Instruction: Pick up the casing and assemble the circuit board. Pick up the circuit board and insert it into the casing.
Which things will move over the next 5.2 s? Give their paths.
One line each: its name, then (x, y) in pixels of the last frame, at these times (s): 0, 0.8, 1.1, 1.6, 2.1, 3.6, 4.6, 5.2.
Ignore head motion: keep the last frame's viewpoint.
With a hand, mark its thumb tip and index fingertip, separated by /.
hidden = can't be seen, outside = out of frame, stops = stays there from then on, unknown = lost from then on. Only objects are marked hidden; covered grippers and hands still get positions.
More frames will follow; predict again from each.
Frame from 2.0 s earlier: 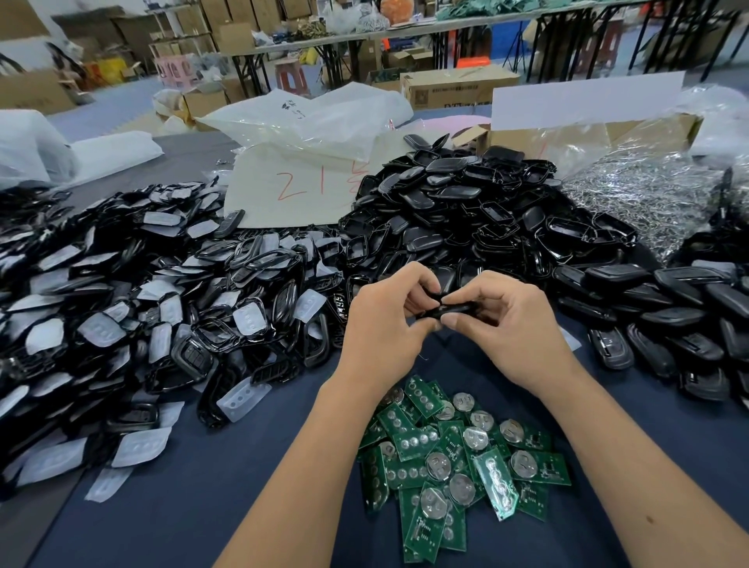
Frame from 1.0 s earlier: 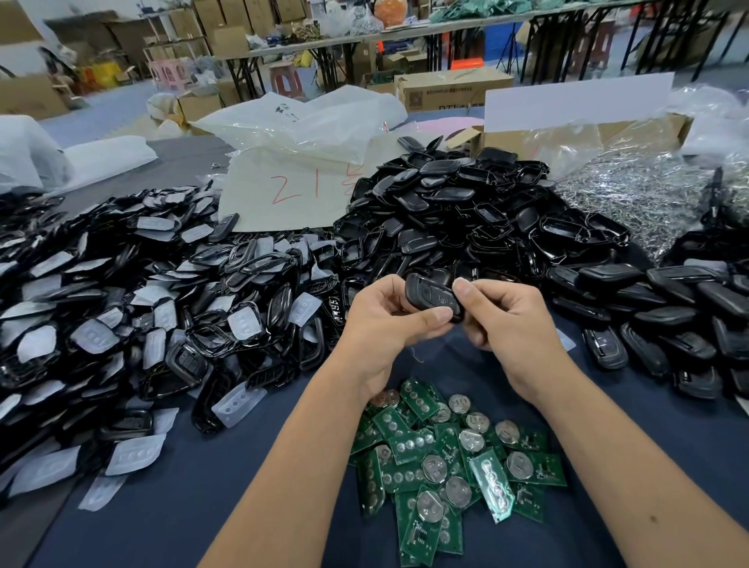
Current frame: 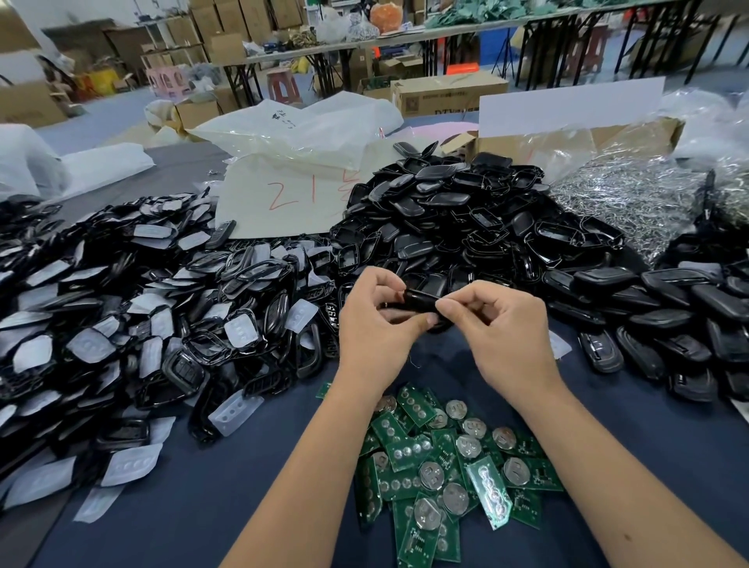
black key fob: (421, 301) (440, 290) (560, 273) (690, 275) hidden hidden hidden hidden
left hand: (432, 320)/(404, 295) (442, 302)/(422, 299) (538, 280)/(521, 279) (592, 266)/(606, 270) (555, 249)/(550, 237) (413, 310)/(413, 318) stops
right hand: (437, 302)/(439, 310) (464, 277)/(462, 290) (579, 239)/(575, 250) (689, 267)/(703, 242) (606, 255)/(598, 248) (449, 307)/(449, 296) (442, 313)/(446, 308) (442, 314)/(452, 315)

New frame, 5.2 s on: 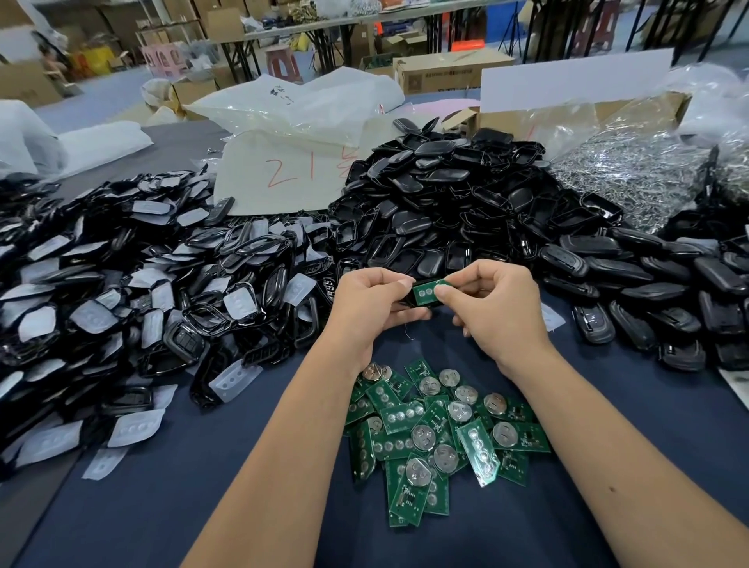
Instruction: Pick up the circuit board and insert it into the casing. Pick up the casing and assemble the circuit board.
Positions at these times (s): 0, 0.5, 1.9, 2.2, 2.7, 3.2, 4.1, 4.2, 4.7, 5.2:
black key fob casing tray: (424, 300) (426, 302) (415, 320) stops
green circuit board: (429, 292) (429, 297) (415, 318) stops
left hand: (407, 287)/(415, 291) (411, 294)/(411, 293) (415, 316)/(409, 296) (415, 315)/(408, 299) (409, 322)/(401, 308) (404, 314)/(400, 302) (156, 298)/(142, 301) (162, 302)/(151, 303) (152, 271)/(150, 276) (413, 260)/(410, 259)
right hand: (439, 288)/(448, 289) (431, 292)/(448, 291) (413, 316)/(432, 307) (411, 317)/(430, 304) (424, 315)/(435, 302) (421, 314)/(431, 304) (196, 344)/(191, 339) (201, 347)/(199, 344) (228, 322)/(230, 323) (453, 242)/(440, 239)

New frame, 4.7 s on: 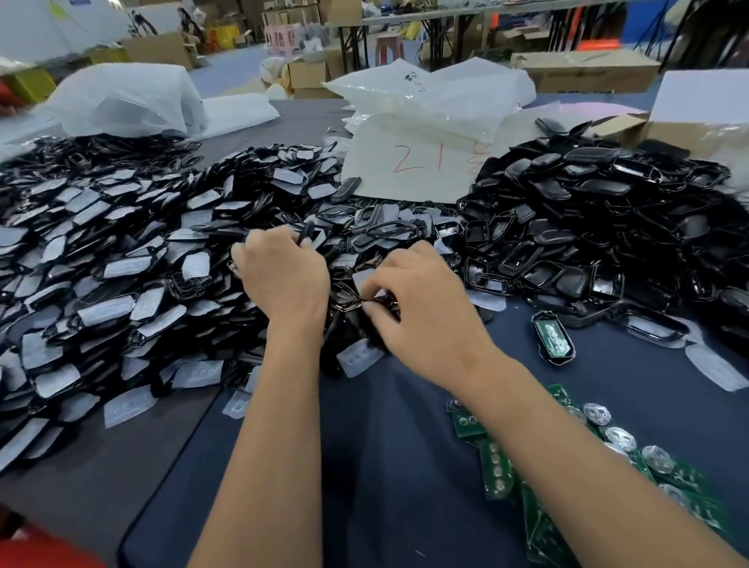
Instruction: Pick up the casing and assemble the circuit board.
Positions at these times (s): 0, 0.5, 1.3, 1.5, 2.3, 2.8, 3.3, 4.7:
black key fob casing tray: (552, 338) (552, 338) (552, 338) (552, 338) (552, 338) (552, 338) (552, 338) (535, 299)
green circuit board: (552, 337) (552, 337) (552, 337) (552, 337) (552, 337) (552, 337) (552, 337) (536, 298)
black key fob cover with button pad: hidden (574, 260) (598, 289) (588, 281) (581, 282) (576, 282) (600, 279) (585, 299)
left hand: (297, 237)/(291, 241) (571, 275)/(564, 274) (589, 301)/(589, 297) (578, 290)/(576, 293) (571, 293)/(569, 300) (563, 286)/(566, 295) (579, 302)/(565, 305) (537, 303)/(532, 283)
right hand: (369, 301)/(370, 302) (626, 264)/(613, 258) (623, 291)/(616, 267) (613, 294)/(609, 270) (600, 295)/(589, 278) (595, 289)/(584, 276) (594, 281)/(590, 275) (611, 289)/(578, 281)

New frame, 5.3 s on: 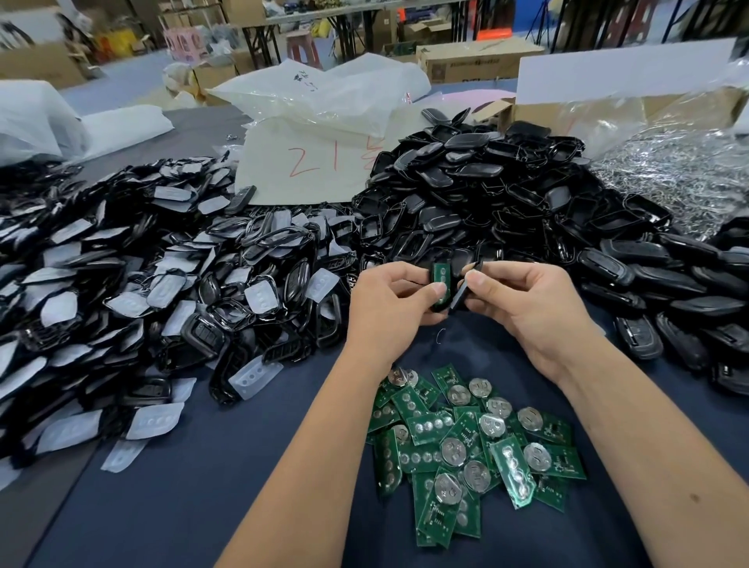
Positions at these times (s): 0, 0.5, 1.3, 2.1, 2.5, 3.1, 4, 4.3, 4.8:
black key fob casing tray: (440, 287) (451, 293) (450, 290) (458, 288) (453, 288) (450, 293) (454, 277) (460, 281) (453, 294)
black key fob cover with button pad: (465, 286) (459, 287) (454, 283) (458, 282) (453, 283) (450, 289) (455, 272) (460, 276) (453, 290)
left hand: (439, 289)/(438, 288) (446, 286)/(455, 281) (450, 301)/(459, 282) (448, 290)/(455, 272) (422, 267)/(440, 276) (432, 283)/(442, 278) (443, 290)/(445, 270) (441, 290)/(445, 268) (441, 305)/(445, 280)
right hand: (471, 276)/(465, 272) (459, 273)/(464, 270) (467, 274)/(457, 261) (480, 269)/(463, 267) (448, 300)/(451, 266) (445, 305)/(442, 269) (466, 284)/(459, 262) (461, 289)/(461, 267) (444, 307)/(452, 291)

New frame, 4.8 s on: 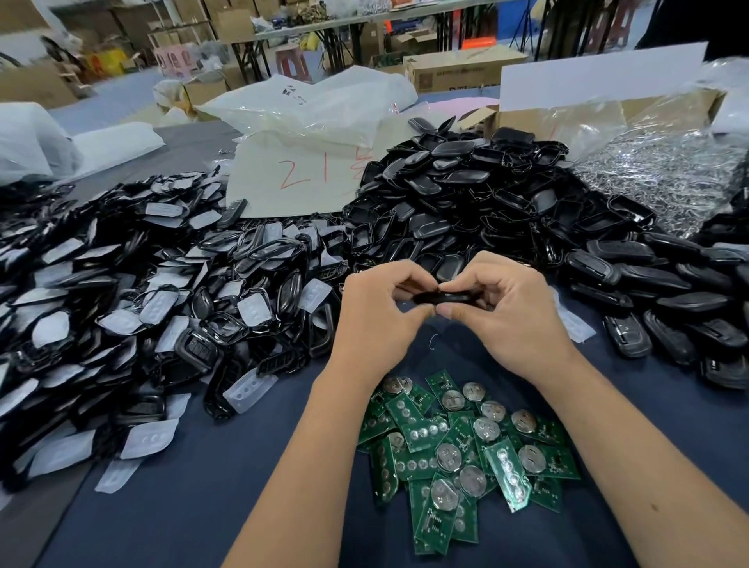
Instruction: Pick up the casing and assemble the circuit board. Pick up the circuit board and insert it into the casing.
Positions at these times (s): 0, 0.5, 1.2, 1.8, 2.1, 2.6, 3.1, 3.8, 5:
black key fob casing tray: (444, 300) (433, 277) (435, 285) (432, 276) (441, 277) (582, 251) (637, 242) (623, 257) (623, 257)
black key fob cover with button pad: (444, 295) (433, 273) (435, 281) (433, 273) (441, 273) (583, 247) (638, 239) (623, 252) (623, 252)
black key fob casing tray: hidden hidden hidden hidden hidden hidden hidden (373, 248) (429, 302)
left hand: (433, 310)/(435, 286) (441, 296)/(420, 270) (450, 306)/(436, 283) (428, 288)/(411, 271) (434, 290)/(419, 286) (552, 262)/(552, 272) (520, 255)/(535, 247) (374, 256)/(367, 263) (404, 301)/(425, 290)
right hand: (436, 312)/(442, 296) (460, 269)/(447, 277) (456, 268)/(467, 312) (453, 278)/(451, 280) (463, 264)/(460, 271) (615, 230)/(613, 233) (629, 236)/(646, 212) (363, 409)/(367, 367) (456, 278)/(448, 263)

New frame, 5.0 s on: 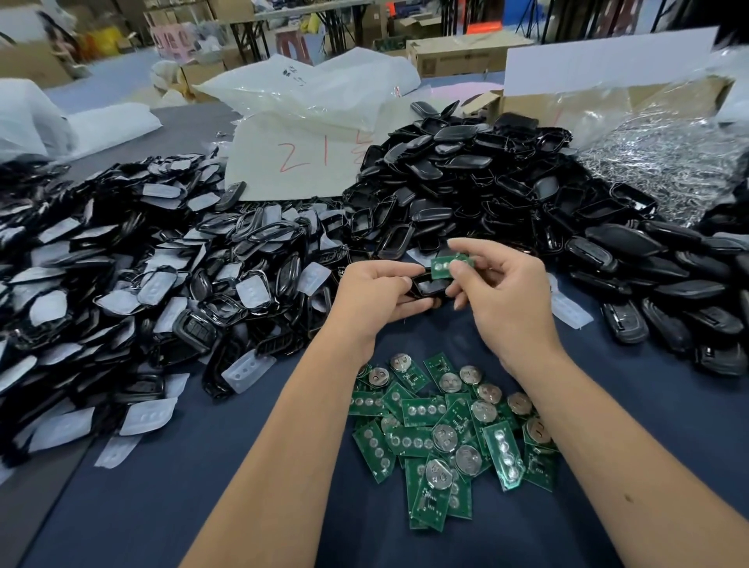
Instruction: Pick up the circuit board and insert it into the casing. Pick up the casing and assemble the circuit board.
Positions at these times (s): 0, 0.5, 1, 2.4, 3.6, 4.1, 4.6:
black key fob casing tray: (428, 287) (428, 289) (428, 294) (428, 316) stops
green circuit board: (451, 266) (435, 280) (433, 287) (428, 315) stops
black key fob cover with button pad: hidden hidden hidden hidden hidden (337, 213) (447, 243)
left hand: (403, 286)/(425, 275) (406, 285)/(429, 276) (409, 289)/(428, 279) (421, 297)/(417, 292) (156, 306)/(154, 298) (329, 232)/(324, 225) (431, 263)/(438, 251)
right hand: (456, 264)/(448, 248) (442, 274)/(447, 277) (441, 278)/(446, 279) (427, 302)/(448, 316) (207, 326)/(219, 326) (365, 220)/(355, 227) (454, 250)/(451, 235)

